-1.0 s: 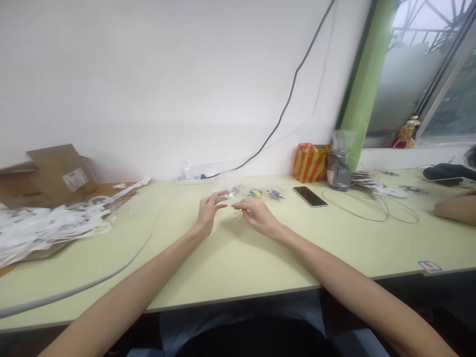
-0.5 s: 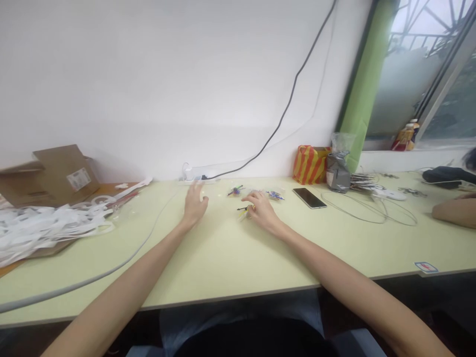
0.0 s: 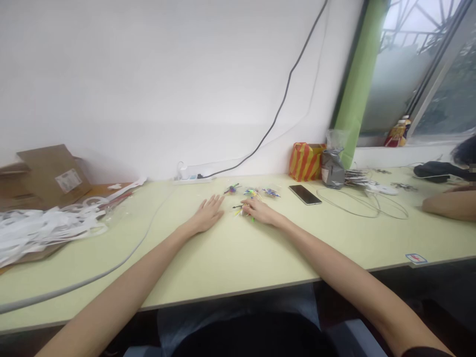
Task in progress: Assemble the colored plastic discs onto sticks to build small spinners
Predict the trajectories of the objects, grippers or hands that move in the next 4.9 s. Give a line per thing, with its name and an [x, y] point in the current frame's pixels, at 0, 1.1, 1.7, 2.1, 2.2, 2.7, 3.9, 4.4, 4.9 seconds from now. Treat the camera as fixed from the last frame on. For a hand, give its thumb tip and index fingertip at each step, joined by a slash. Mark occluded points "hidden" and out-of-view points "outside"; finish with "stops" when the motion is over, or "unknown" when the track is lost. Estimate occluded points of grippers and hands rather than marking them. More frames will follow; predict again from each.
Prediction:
white plastic disc: hidden [248, 214] [254, 216] [246, 213] [245, 211] [243, 214] hidden hidden [232, 214]
white plastic stick: hidden hidden hidden [254, 223] hidden hidden hidden hidden [241, 215]
black plastic disc: [242, 206] [253, 196] hidden hidden hidden [250, 200] stops
black plastic stick: [238, 207] [249, 198] stops
left hand: [224, 212]/[225, 198] [240, 225]/[252, 222] [244, 230]/[257, 225] [240, 226]/[254, 220] [239, 227]/[250, 217] [240, 224]/[242, 221] [237, 211]/[241, 204] [241, 216]/[237, 215] [240, 219]/[243, 217]
right hand: [243, 207]/[241, 207] [261, 192]/[252, 196] [250, 207]/[247, 205] [249, 219]/[241, 215] [249, 220]/[239, 213] [245, 220]/[238, 215] [237, 208]/[235, 209] [236, 216]/[235, 219] [237, 217]/[239, 222]

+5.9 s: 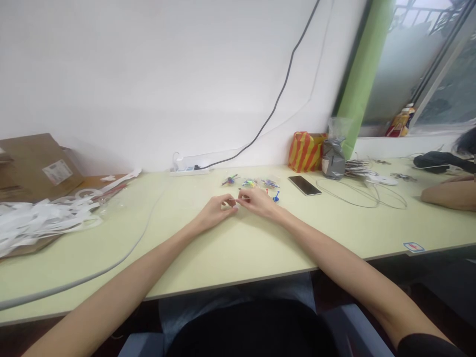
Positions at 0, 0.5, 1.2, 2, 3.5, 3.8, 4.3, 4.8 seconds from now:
white plastic stick: [239, 207] [242, 212] [239, 214] [243, 215] [240, 217] [245, 216] stops
right hand: [239, 201]/[241, 204] [244, 198]/[238, 193] [243, 209]/[237, 213] [245, 208]/[239, 210] [243, 211]/[239, 216] [243, 208]/[240, 213] [241, 211]/[241, 213] [243, 212]/[246, 214]

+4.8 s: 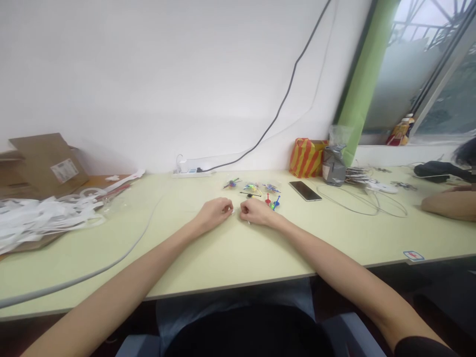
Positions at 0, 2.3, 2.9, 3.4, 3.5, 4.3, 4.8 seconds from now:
black plastic stick: [251, 195] [251, 195] [251, 195] [242, 194] [240, 194] [246, 190] [240, 192]

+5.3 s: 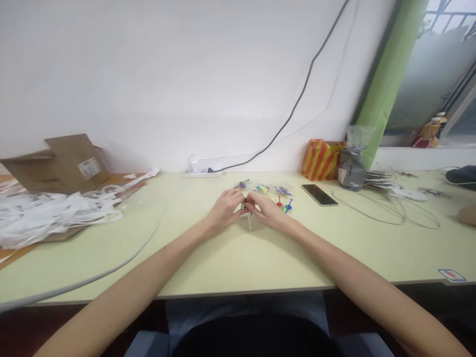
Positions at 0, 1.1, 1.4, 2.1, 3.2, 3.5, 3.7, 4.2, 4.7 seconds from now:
black plastic stick: hidden [246, 202] [248, 203] [264, 223] [253, 218] stops
left hand: [249, 210]/[246, 207] [248, 210]/[247, 208] [240, 203]/[243, 201] [242, 206]/[243, 204] [236, 206]/[245, 204] [236, 206]/[245, 203] [236, 206]/[245, 204] [235, 206]/[244, 202] [254, 213]/[252, 204]
right hand: [248, 205]/[251, 209] [249, 203]/[249, 208] [250, 206]/[254, 212] [255, 212]/[248, 203] [255, 214]/[258, 220] [256, 216]/[253, 220] [261, 210]/[256, 215] [265, 205]/[267, 208] [254, 197]/[255, 201]

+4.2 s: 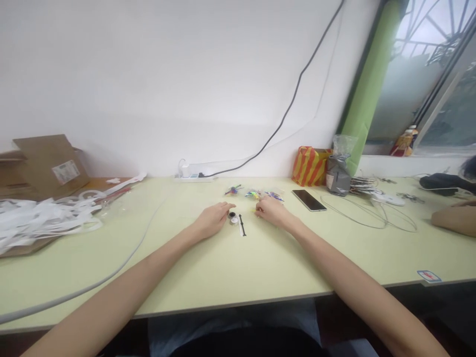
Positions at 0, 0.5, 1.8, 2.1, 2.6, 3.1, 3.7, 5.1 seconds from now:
yellow plastic disc: hidden hidden [227, 209] [228, 215] [234, 229] stops
left hand: [227, 213]/[236, 208] [245, 220]/[244, 210] [233, 214]/[230, 211] [233, 218]/[231, 215] [235, 234]/[237, 229] [232, 210]/[232, 213] [232, 211]/[237, 207] [237, 218]/[240, 207]
right hand: [257, 212]/[259, 214] [245, 203]/[246, 207] [243, 210]/[252, 215] [247, 213]/[254, 219] [245, 216]/[252, 222] [245, 217]/[251, 223] stops

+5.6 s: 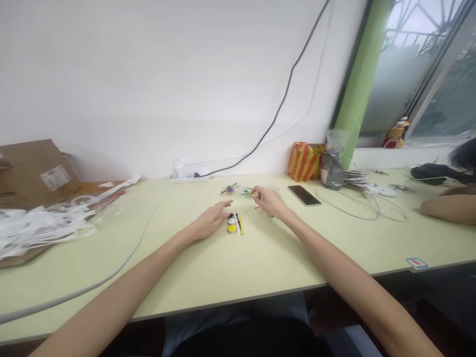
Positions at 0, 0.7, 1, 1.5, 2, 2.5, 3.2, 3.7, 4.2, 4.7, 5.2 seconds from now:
red plastic disc: hidden [263, 206] [247, 195] [234, 212] [235, 214] [230, 208] [230, 212] [231, 210] [250, 212] [244, 214] [244, 214]
red plastic stick: [257, 208] [257, 207] [248, 198] [235, 209] [245, 218] [243, 212] [240, 223] stops
green disc spinner: [272, 217] [272, 217] [272, 217] [272, 217] [272, 217] [272, 217] [272, 217] [272, 217] [272, 217] [272, 217] [263, 209]
left hand: [230, 213]/[234, 203] [232, 215]/[236, 203] [237, 217]/[239, 201] [237, 216]/[233, 214] [237, 218]/[238, 218] [232, 210]/[233, 209] [234, 213]/[235, 208] [234, 213]/[226, 210] [223, 207]/[228, 195] [225, 211]/[231, 197] [225, 211]/[231, 197]
right hand: [257, 200]/[252, 198] [265, 207]/[262, 209] [248, 200]/[247, 201] [234, 211]/[237, 214] [237, 211]/[241, 212] [239, 208]/[241, 214] [240, 213]/[244, 220] [231, 210]/[231, 209] [253, 212]/[250, 215] [266, 205]/[260, 205] [266, 211]/[260, 209]

